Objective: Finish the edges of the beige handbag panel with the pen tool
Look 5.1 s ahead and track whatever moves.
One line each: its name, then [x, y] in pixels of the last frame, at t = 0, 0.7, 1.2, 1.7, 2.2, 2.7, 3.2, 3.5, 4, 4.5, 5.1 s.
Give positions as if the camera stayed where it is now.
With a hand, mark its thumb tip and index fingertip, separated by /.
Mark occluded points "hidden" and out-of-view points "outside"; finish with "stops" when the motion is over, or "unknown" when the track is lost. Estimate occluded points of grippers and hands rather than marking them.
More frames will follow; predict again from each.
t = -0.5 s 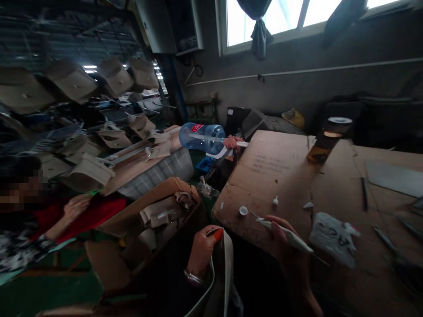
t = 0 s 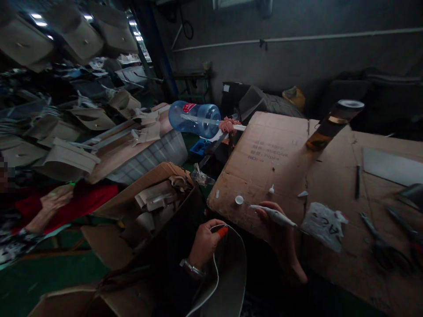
white pen tool: [276, 216] [271, 206] [265, 206] [264, 206] [266, 199] [264, 198] [261, 199] [261, 199] [269, 200] stops
beige handbag: [223, 277] [229, 257] [227, 255] [226, 258] [227, 260] [228, 263] [227, 265] [228, 266] [226, 260] stops
left hand: [228, 228]/[228, 227] [235, 217]/[234, 217] [235, 217]/[234, 217] [235, 218]/[235, 217] [237, 218]/[237, 218] [239, 221]/[239, 221] [239, 222]/[240, 224] [240, 224]/[241, 226] [236, 219]/[233, 219] stops
right hand: [258, 210]/[259, 207] [257, 206]/[255, 200] [251, 207]/[249, 202] [251, 207]/[250, 201] [256, 200]/[253, 204] [254, 201]/[253, 205] [251, 204]/[252, 210] [249, 203]/[252, 212] [255, 200]/[253, 198] [253, 203]/[252, 200] [257, 204]/[255, 205]

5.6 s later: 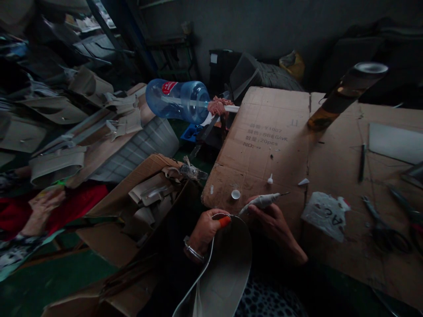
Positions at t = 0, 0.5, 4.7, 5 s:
white pen tool: [262, 201] [260, 199] [192, 225] [193, 224]
beige handbag: [222, 270] [222, 269] [158, 288] [158, 311]
left hand: [234, 219]/[230, 217] [232, 218]/[228, 215] [143, 254]/[146, 255] [146, 257]/[148, 252]
right hand: [250, 208]/[249, 206] [248, 206]/[246, 205] [183, 229]/[182, 217] [182, 228]/[182, 219]

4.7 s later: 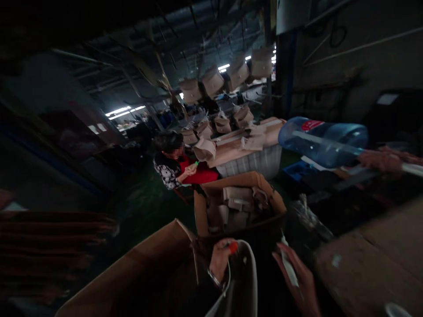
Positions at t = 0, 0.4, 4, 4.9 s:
white pen tool: [289, 267] [291, 266] hidden [253, 283]
beige handbag: [237, 284] [231, 303] hidden hidden
left hand: [239, 242]/[237, 244] [241, 247]/[238, 244] [148, 271]/[149, 270] outside

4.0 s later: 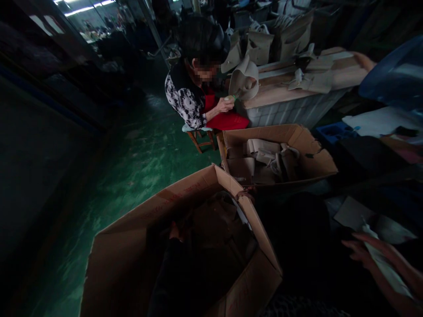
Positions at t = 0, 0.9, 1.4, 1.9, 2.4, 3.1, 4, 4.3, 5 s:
beige handbag with wrapped handle: hidden [246, 255] [357, 281] outside outside outside outside outside outside
left hand: [191, 211]/[189, 209] [173, 291]/[190, 282] unknown

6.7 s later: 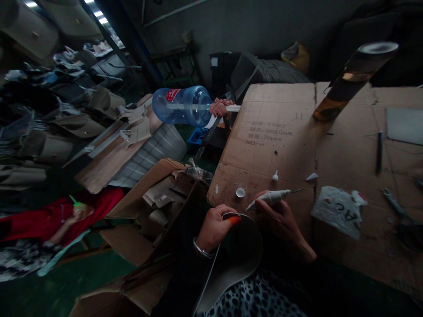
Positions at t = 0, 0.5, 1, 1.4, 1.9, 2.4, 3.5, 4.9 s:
white pen tool: [271, 196] [270, 198] [262, 195] [271, 187] [267, 192] [272, 191] [260, 197] [241, 222]
beige handbag with wrapped handle: [233, 257] [234, 259] [236, 262] [234, 261] [226, 258] [226, 257] [227, 258] [163, 274]
left hand: [239, 219]/[239, 218] [240, 219]/[241, 219] [242, 223]/[242, 225] [239, 223]/[238, 225] [230, 217]/[226, 216] [230, 216]/[227, 214] [232, 218]/[232, 216] [133, 241]/[130, 238]
right hand: [257, 201]/[256, 204] [256, 204]/[256, 205] [248, 202]/[257, 211] [257, 191]/[260, 200] [252, 195]/[252, 194] [256, 193]/[255, 193] [246, 203]/[244, 204] [220, 216]/[221, 205]

